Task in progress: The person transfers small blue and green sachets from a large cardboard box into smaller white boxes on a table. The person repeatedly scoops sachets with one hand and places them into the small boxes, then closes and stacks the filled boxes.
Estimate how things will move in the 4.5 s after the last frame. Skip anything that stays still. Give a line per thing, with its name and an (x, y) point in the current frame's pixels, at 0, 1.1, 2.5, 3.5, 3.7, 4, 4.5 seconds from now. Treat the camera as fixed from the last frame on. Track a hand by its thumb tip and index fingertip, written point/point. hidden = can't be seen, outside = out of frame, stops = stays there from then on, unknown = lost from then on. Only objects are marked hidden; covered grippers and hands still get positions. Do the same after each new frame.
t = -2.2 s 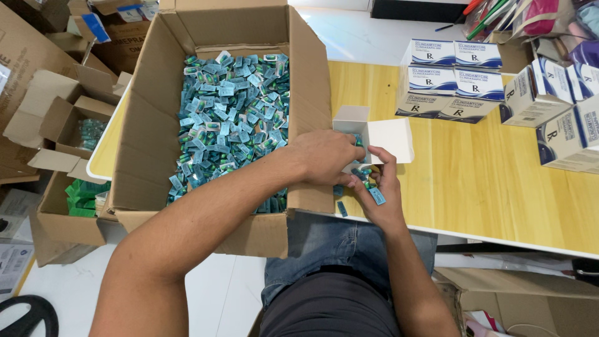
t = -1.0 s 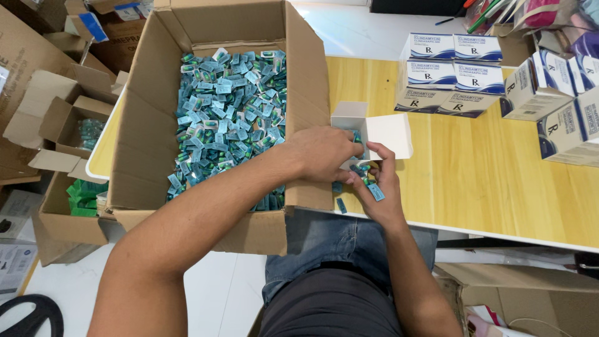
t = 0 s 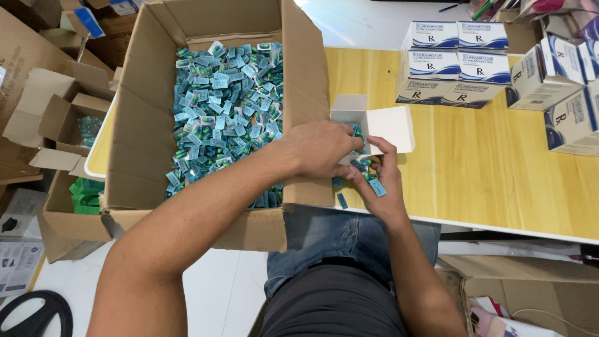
left hand: (351, 177)/(356, 151) (338, 183)/(347, 155) (343, 175)/(348, 153) stops

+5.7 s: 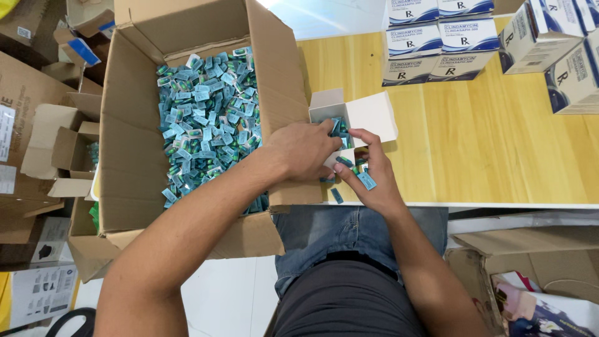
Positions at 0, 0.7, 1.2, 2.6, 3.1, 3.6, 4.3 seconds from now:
left hand: (331, 178)/(334, 148) (331, 174)/(332, 150) (332, 174)/(334, 149) (320, 167)/(333, 146) (320, 170)/(334, 147) (322, 172)/(333, 148) (331, 174)/(334, 149)

